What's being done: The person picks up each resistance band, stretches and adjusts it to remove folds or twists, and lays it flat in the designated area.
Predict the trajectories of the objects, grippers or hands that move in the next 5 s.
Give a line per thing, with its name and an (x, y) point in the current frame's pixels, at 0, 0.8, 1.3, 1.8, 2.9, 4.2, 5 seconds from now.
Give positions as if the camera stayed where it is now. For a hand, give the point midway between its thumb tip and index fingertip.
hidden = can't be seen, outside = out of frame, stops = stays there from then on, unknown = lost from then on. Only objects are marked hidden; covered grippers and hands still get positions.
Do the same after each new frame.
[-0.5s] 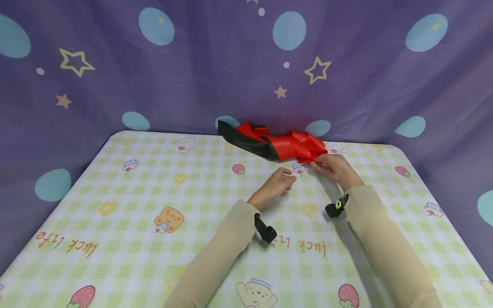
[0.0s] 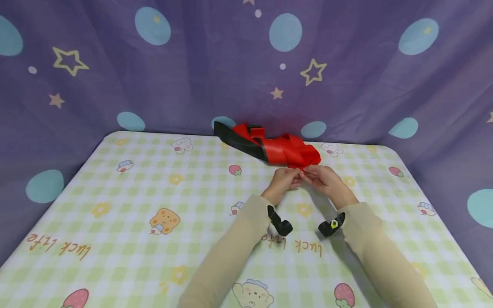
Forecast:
red resistance band: (304, 155) (304, 152) (305, 156) (307, 160) (315, 160) (280, 167) (274, 169)
left hand: (295, 171) (293, 154) (296, 158) (300, 163) (285, 186) (230, 181) (216, 177)
right hand: (300, 168) (298, 153) unknown

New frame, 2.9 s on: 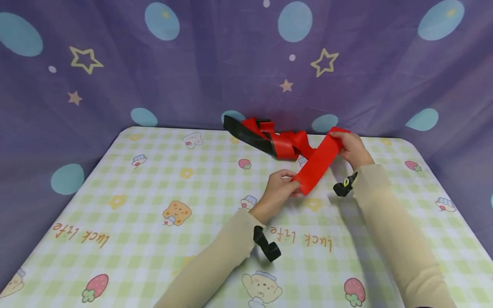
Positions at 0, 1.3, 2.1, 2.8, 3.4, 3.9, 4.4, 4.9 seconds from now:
red resistance band: (325, 154) (290, 162) (283, 163) (272, 167) (268, 170) (260, 172) (252, 175) (246, 182)
left hand: (294, 181) (239, 176) (225, 171) (212, 167) (209, 170) (204, 182) (198, 197) (199, 212)
right hand: (325, 132) (326, 139) (327, 147) (319, 158) (314, 157) (305, 150) (290, 147) (277, 142)

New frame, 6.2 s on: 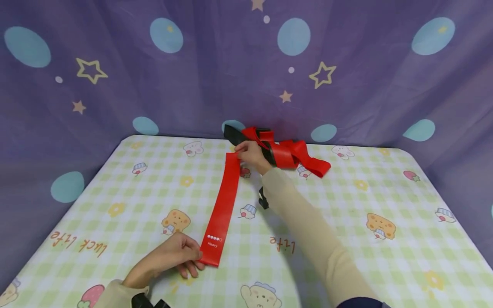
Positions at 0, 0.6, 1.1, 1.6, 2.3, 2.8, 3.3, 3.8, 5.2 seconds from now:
red resistance band: (224, 204) (203, 208) (196, 210) stops
left hand: (198, 258) (175, 266) (169, 270) (165, 268) (163, 252) (170, 230) (185, 210) (201, 203) (235, 194)
right hand: (231, 153) (208, 155) (204, 163) (207, 162) (229, 159) (238, 156) (253, 156) (274, 152) (317, 163)

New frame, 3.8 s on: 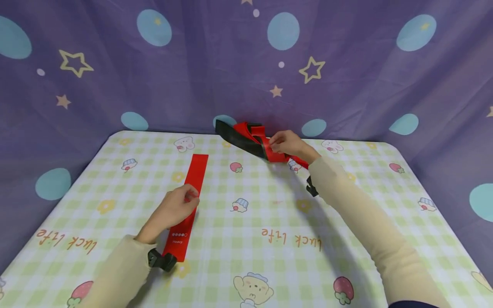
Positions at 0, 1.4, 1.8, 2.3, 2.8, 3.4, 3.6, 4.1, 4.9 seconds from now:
left hand: (192, 198) (227, 189) (231, 186) (241, 189) (257, 188) (278, 187) (280, 191) (285, 194) (287, 199)
right hand: (266, 147) (307, 158) (303, 164) (296, 172) (288, 178) (287, 183) (289, 187) (298, 177) (291, 169)

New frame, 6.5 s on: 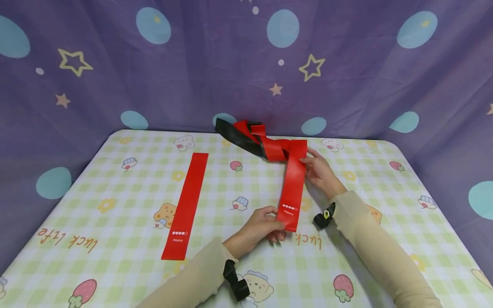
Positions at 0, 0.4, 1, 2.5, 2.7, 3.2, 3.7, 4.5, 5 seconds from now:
red resistance band: (293, 181) (287, 186) (274, 194) (225, 200) (223, 200) (214, 197) (209, 199) stops
left hand: (280, 223) (272, 232) (262, 241) (218, 243) (216, 242) (208, 240) (203, 244) (195, 247) (190, 248)
right hand: (297, 152) (292, 151) (278, 152) (232, 151) (226, 153) (217, 155) (212, 160) (218, 159) (217, 159)

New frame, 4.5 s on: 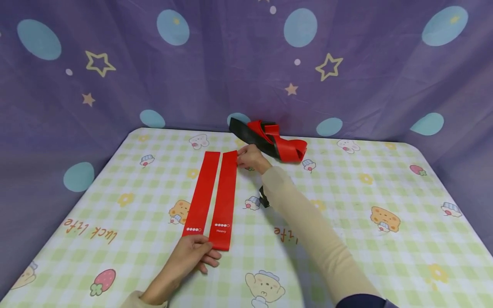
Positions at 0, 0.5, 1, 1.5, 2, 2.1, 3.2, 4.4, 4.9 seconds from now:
left hand: (208, 244) (203, 245) (198, 241) (202, 231) (206, 213) (209, 210) (240, 190) (267, 182) (273, 168)
right hand: (231, 158) (231, 158) (237, 157) (247, 158) (261, 158) (266, 156) (290, 157) (294, 137) (291, 136)

